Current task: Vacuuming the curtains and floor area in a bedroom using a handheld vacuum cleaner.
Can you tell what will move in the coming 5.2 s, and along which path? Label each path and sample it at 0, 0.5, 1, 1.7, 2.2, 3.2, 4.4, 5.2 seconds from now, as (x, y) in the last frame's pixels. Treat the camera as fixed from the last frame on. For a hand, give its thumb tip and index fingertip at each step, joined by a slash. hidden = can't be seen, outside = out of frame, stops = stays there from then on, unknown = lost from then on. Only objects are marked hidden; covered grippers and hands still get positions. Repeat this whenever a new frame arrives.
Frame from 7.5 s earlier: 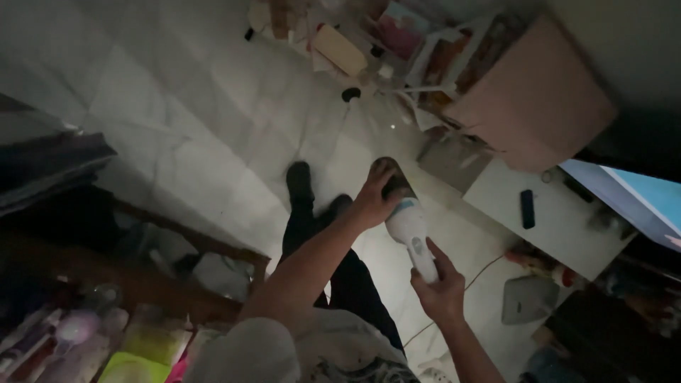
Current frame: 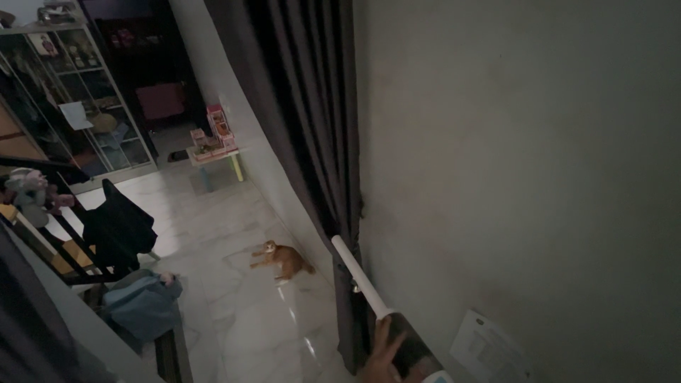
white handheld vacuum cleaner: (426, 369) (402, 335) (451, 131) outside outside (359, 21) (396, 166) (404, 266)
left hand: (415, 357)/(408, 331) (417, 330)/(405, 303) (436, 146)/(404, 81) outside outside (389, 58)/outside (421, 200)/(382, 146) (428, 298)/(394, 253)

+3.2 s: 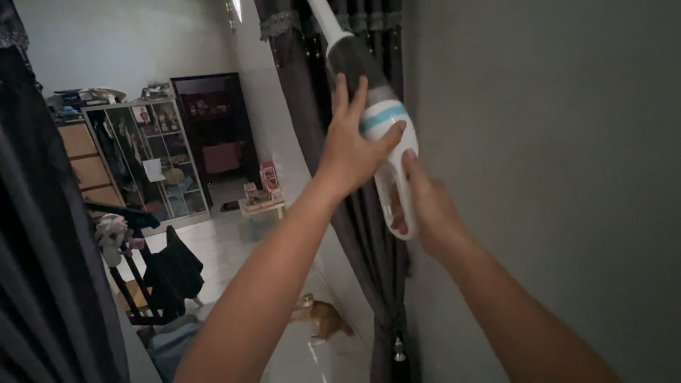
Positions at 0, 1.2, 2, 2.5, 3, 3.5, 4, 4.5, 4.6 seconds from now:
white handheld vacuum cleaner: (378, 102) (414, 214) (427, 311) (435, 354) (454, 268) (431, 91) (436, 78) (397, 77) (397, 71)
left hand: (403, 128)/(362, 76) (438, 244)/(400, 196) (452, 342)/(417, 297) (454, 381)/(413, 339) (483, 320)/(439, 258) (454, 121)/(419, 74) (451, 115)/(415, 59) (397, 111)/(365, 70) (398, 105)/(365, 65)
right hand: (411, 152)/(395, 195) (445, 265)/(432, 298) (458, 361)/outside unknown

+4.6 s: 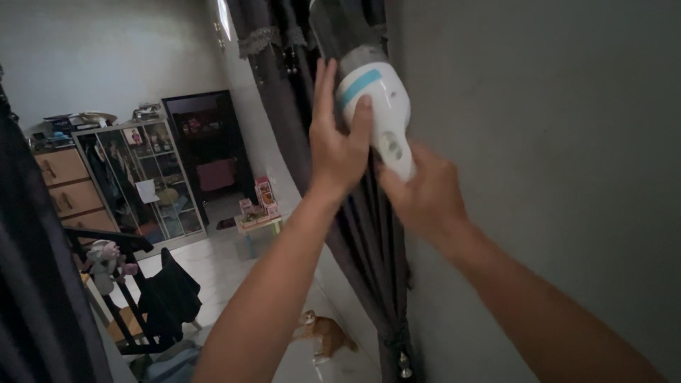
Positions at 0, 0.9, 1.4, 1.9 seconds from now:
white handheld vacuum cleaner: (364, 64) (385, 124) (386, 166) (393, 206)
left hand: (368, 98)/(333, 60) (405, 156)/(373, 109) (407, 200)/(376, 152) (411, 240)/(382, 193)
right hand: (384, 167)/(387, 150) (400, 214)/(403, 221) (402, 252)/(405, 259) (407, 290)/(410, 293)

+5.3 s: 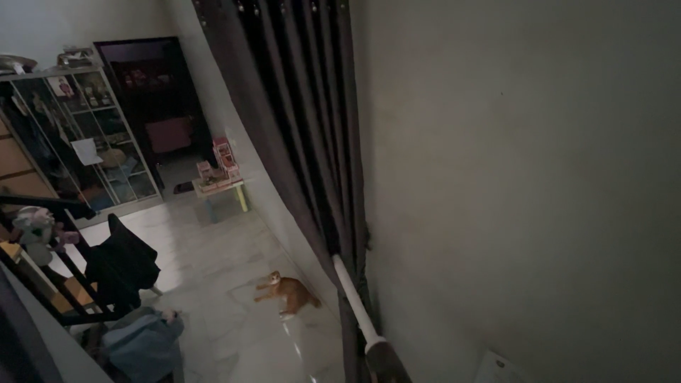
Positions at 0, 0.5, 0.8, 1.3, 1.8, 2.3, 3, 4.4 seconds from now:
white handheld vacuum cleaner: hidden hidden hidden (368, 15) outside outside (343, 64) (424, 218)

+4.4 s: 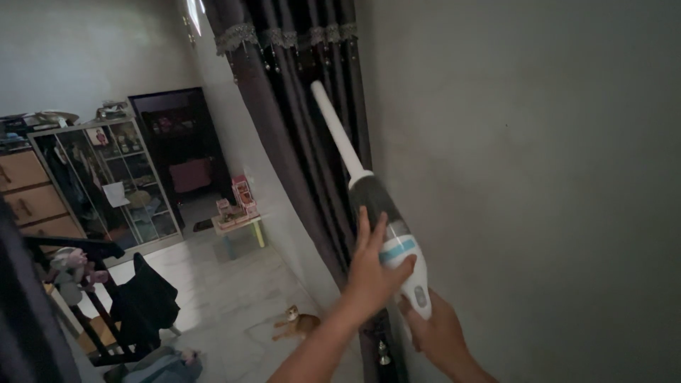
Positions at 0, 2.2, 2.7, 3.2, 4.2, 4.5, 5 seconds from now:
white handheld vacuum cleaner: (393, 232) hidden hidden (429, 245) (329, 55) (321, 68) (327, 49)

